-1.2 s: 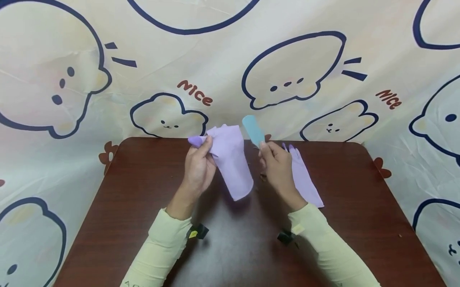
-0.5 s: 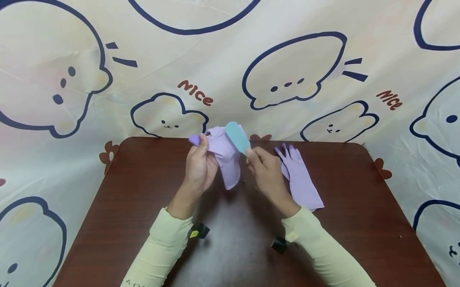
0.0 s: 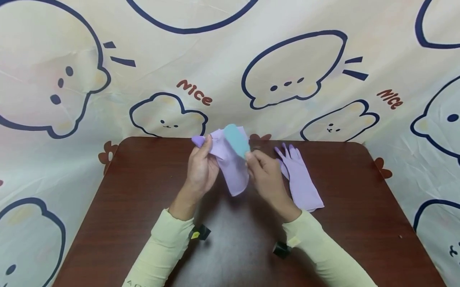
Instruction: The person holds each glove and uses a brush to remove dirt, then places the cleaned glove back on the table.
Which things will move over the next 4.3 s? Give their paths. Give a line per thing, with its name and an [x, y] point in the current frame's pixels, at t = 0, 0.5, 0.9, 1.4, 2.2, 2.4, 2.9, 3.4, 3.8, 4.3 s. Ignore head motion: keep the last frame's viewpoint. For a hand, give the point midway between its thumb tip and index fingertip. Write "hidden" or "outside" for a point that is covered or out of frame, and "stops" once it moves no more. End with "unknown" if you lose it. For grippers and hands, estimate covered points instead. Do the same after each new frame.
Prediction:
purple rubber glove: [226, 155] [226, 151] [228, 154] [235, 157] [253, 160] [278, 162] [325, 166] [336, 174] stops
light blue scrub brush: [239, 144] [245, 142] [267, 137] [266, 143] [293, 156] [318, 161] [365, 168] [359, 176] [349, 171] hidden
left hand: [210, 133] [208, 132] [213, 135] [223, 138] [235, 135] [258, 135] [306, 142] [311, 143] [289, 138] unknown
right hand: [243, 160] [248, 155] [259, 150] [251, 155] [279, 179] [302, 183] [343, 185] [348, 193] [344, 183] unknown

